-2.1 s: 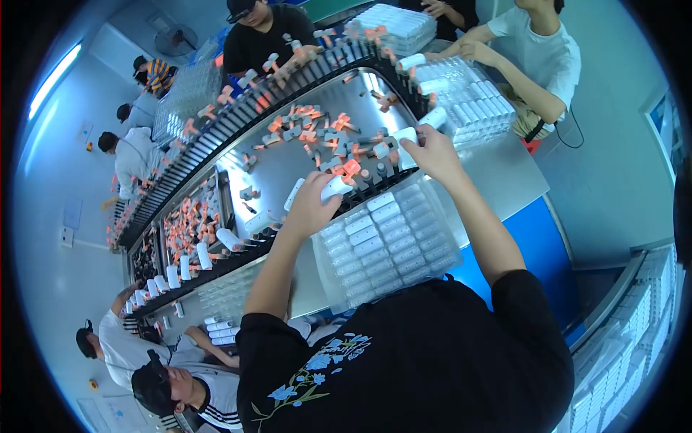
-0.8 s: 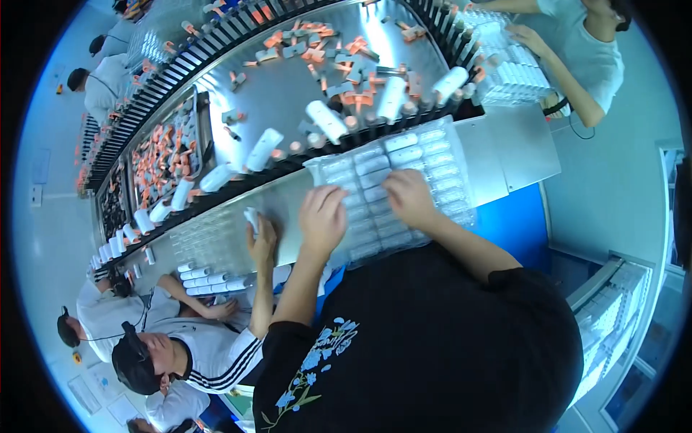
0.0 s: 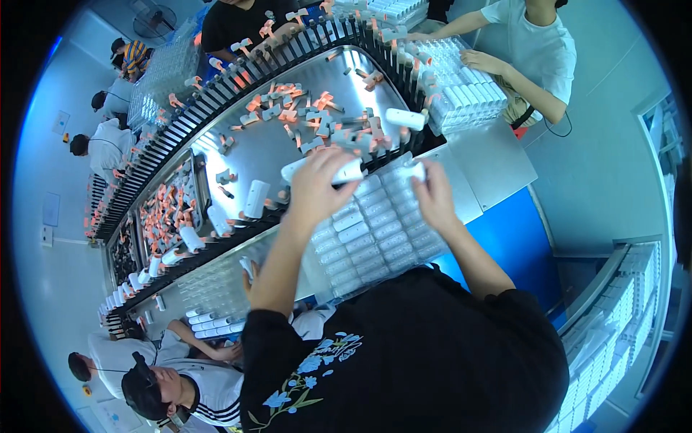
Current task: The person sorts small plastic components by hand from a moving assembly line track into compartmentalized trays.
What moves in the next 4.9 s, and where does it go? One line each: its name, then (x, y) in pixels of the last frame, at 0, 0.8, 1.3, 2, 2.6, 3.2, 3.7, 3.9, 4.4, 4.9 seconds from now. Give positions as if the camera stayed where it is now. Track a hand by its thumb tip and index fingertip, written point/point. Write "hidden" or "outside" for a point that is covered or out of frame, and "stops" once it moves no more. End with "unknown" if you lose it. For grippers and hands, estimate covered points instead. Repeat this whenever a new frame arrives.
clear plastic cover sheet: (370, 227) (370, 227) (370, 227) (370, 227) (370, 227) (370, 227) (370, 227) (370, 227) (371, 232) (387, 230)
white plastic shell: (346, 171) (269, 180) (269, 180) (269, 180) hidden hidden hidden hidden hidden hidden
white plastic shell: (411, 172) (360, 116) (310, 161) (170, 251) (170, 251) (170, 251) hidden hidden hidden hidden
white plastic shell: hidden (346, 221) (346, 211) (280, 176) (233, 191) (189, 237) (189, 237) hidden hidden hidden
white plastic shell: hidden hidden hidden (362, 191) (310, 191) hidden hidden hidden hidden hidden
white plastic shell: hidden hidden hidden hidden hidden hidden (345, 194) (341, 154) (285, 181) hidden
left hand: (355, 179)/(351, 157) (340, 227)/(337, 215) (355, 223)/(350, 212) (290, 180)/(277, 171) (248, 194)/(228, 185) (369, 248)/(366, 236) (343, 204)/(343, 181) (331, 166)/(337, 145) (285, 193)/(282, 166) (293, 269)/(295, 261)
right hand: (416, 176)/(418, 159) (362, 124)/(363, 109) (309, 173)/(302, 151) (369, 194)/(361, 183) (308, 194)/(309, 173) (222, 238)/(210, 210) (482, 251)/(485, 241) (460, 252)/(463, 243) (435, 236)/(442, 230) (437, 254)/(444, 232)

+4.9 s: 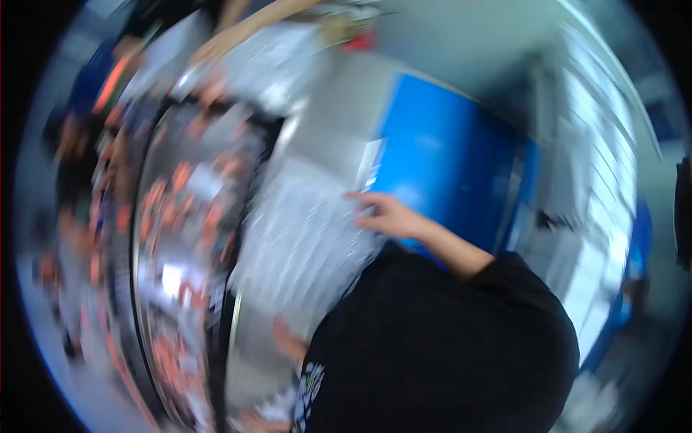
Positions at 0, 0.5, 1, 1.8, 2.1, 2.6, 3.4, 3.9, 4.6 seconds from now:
clear plastic cover sheet: (308, 238) (572, 270) hidden hidden hidden hidden hidden hidden hidden
white plastic shell: hidden hidden (262, 281) (199, 274) (193, 306) hidden hidden hidden hidden
white plastic shell: hidden hidden (287, 182) (287, 182) (287, 183) (188, 269) (193, 309) (193, 309) hidden
white plastic shell: hidden hidden hidden hidden (265, 287) (275, 271) (249, 235) (224, 172) (208, 265)
white plastic shell: hidden hidden hidden hidden hidden hidden (309, 192) (295, 161) (226, 49)
left hand: (280, 318)/(277, 309) (258, 261)/(249, 254) (255, 278)/(250, 267) (203, 271)/(186, 270) (210, 297)/(191, 299) (290, 267)/(282, 263) (251, 242)/(236, 223) (231, 185)/(213, 177) (206, 269)/(184, 269)
right hand: (369, 218)/(361, 191) (573, 330)/(578, 322) (461, 208)/(461, 197) (305, 191)/(294, 188) (306, 184)/(298, 181) (197, 271)/(185, 253) (318, 192)/(309, 189) (308, 158)/(297, 141) (234, 56)/(245, 49)

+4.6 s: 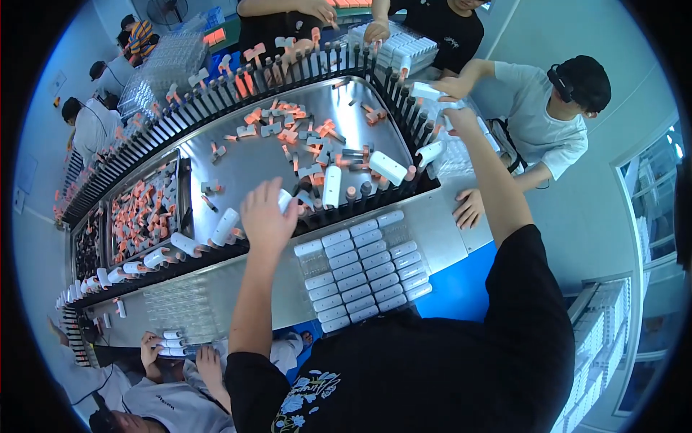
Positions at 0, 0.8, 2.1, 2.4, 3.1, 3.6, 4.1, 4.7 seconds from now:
white plastic shell: (283, 201) (195, 234) hidden hidden hidden hidden hidden hidden
white plastic shell: (452, 105) (401, 162) (298, 197) (298, 197) (298, 197) hidden hidden hidden
white plastic shell: (308, 248) (308, 247) (354, 274) (333, 285) (331, 301) (366, 250) (442, 126) (418, 144)
white plastic shell: hidden hidden (432, 256) (444, 254) (461, 117) (424, 155) (359, 174) (359, 174)
left hand: (297, 203)/(283, 182) (320, 263)/(317, 252) (356, 279)/(354, 261) (337, 288)/(331, 271) (337, 301)/(330, 285) (364, 252)/(360, 223) (441, 116)/(439, 118) (420, 170)/(415, 147)
right hand: (444, 112)/(450, 114) (402, 175)/(415, 151) (432, 256)/(429, 251) (446, 250)/(443, 245) (446, 115)/(456, 120) (419, 175)/(436, 152) (392, 256)/(387, 249) (459, 149)/(460, 143)

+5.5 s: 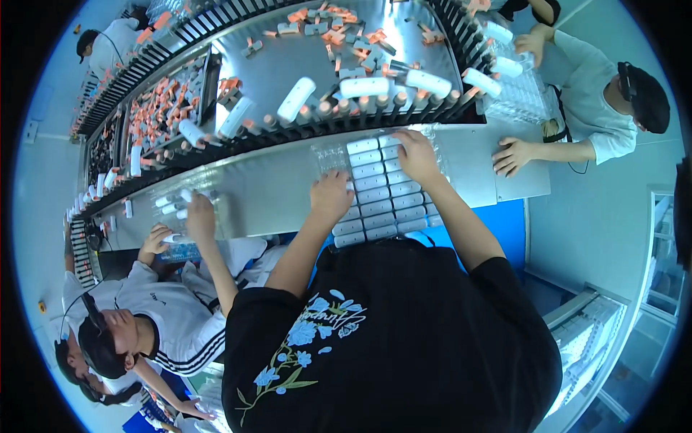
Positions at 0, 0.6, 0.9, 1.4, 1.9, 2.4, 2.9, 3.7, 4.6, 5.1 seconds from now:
white plastic shell: (344, 186) (326, 180) (411, 123) (471, 72) (417, 72) (276, 94) hidden hidden hidden hidden
white plastic shell: (394, 140) (433, 176) (476, 189) (501, 218) (474, 81) (346, 81) (346, 81) hidden hidden hidden
white plastic shell: hidden hidden hidden hidden hidden (341, 196) (344, 191) (366, 69) (196, 126) hidden
white plastic shell: hidden hidden (430, 181) (430, 181) (430, 181) (430, 181) (429, 175) (417, 69) (275, 87) (206, 116)
left hand: (348, 190)/(345, 180) (327, 172)/(328, 162) (430, 138)/(432, 107) (482, 88)/(475, 79) (434, 82)/(420, 64) (341, 201)/(340, 192) (344, 198)/(340, 185) (381, 78)/(366, 60) (317, 99)/(314, 95) (305, 152)/(304, 144)
right hand: (399, 149)/(393, 139) (440, 172)/(439, 163) (480, 185)/(477, 177) (504, 212)/(503, 206) (482, 90)/(480, 68) (429, 137)/(431, 121) (434, 180)/(435, 168) (412, 79)/(420, 62) (294, 82)/(307, 66) (248, 116)/(244, 95)

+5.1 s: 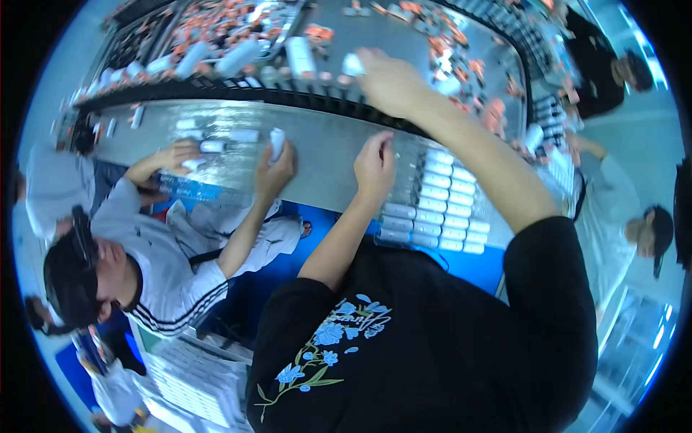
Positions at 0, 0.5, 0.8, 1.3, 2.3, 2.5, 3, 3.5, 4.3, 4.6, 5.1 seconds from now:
white plastic shell: (353, 65) (398, 69) (398, 69) hidden hidden hidden hidden hidden hidden hidden hidden
white plastic shell: hidden (424, 156) (432, 162) (466, 109) (322, 77) hidden hidden hidden hidden hidden hidden
white plastic shell: hidden (460, 171) (471, 170) (558, 163) (472, 102) (472, 102) hidden hidden hidden hidden hidden
white plastic shell: hidden hidden hidden (452, 170) (434, 168) (459, 167) (451, 93) (397, 83) (397, 83) hidden hidden
white plastic shell: hidden hidden hidden (474, 187) (459, 186) (474, 182) (579, 195) (589, 162) (602, 176) stops
white plastic shell: hidden hidden hidden hidden hidden hidden (451, 182) (451, 182) (439, 179) (520, 149) (473, 104)
white plastic shell: hidden hidden hidden hidden hidden hidden (474, 199) (474, 199) (449, 195) (459, 184) (573, 187)
left hand: (389, 146)/(390, 138) (427, 164)/(427, 154) (445, 170)/(445, 153) (488, 125)/(483, 107) (429, 172)/(428, 163) (447, 170)/(446, 155) (450, 102)/(437, 86) (406, 130)/(412, 104) (431, 184)/(433, 169) (511, 156)/(520, 132) (476, 118)/(461, 100)
right hand: (359, 85)/(361, 61) (450, 177)/(450, 167) (458, 178)/(460, 169) (532, 153)/(530, 146) (451, 186)/(450, 177) (456, 185)/(459, 176) (552, 183)/(556, 177) (560, 145)/(562, 147) (446, 199)/(447, 188) (460, 193)/(461, 186) (564, 182)/(568, 176)

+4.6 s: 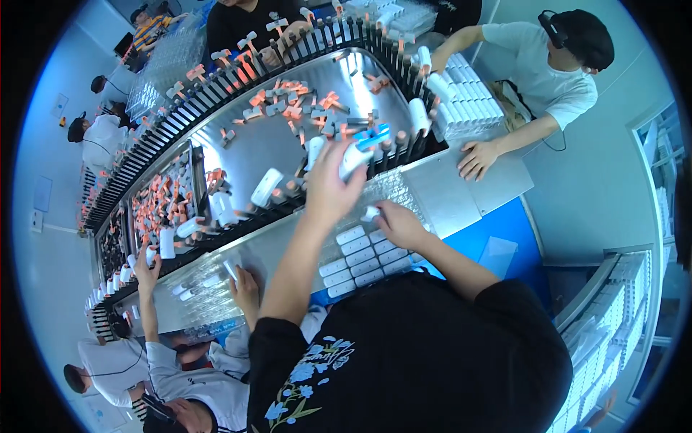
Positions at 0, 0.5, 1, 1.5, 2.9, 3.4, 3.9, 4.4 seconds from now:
white plastic shell: (355, 159) (316, 150) (218, 211) (218, 211) hidden hidden hidden hidden
white plastic shell: (371, 213) (473, 120) (436, 81) (399, 120) hidden hidden hidden hidden
white plastic shell: hidden (332, 268) (332, 268) (332, 268) (330, 240) (408, 135) (352, 143) (288, 171)
pair of white plastic shells: hidden hidden hidden hidden (374, 231) (407, 211) (494, 128) (482, 83)
left hand: (360, 169)/(351, 142) (328, 158)/(310, 152) (298, 235)/(281, 219) (334, 263)/(330, 252) (331, 240)/(329, 228) (396, 145)/(410, 127) (352, 153)/(347, 135) (304, 179)/(287, 154)
right hand: (381, 218)/(382, 209) (467, 123)/(471, 111) (431, 85)/(439, 84) (401, 129)/(405, 103) (380, 238)/(375, 225) (406, 221)/(411, 197) (499, 126)/(497, 116) (475, 88)/(482, 76)

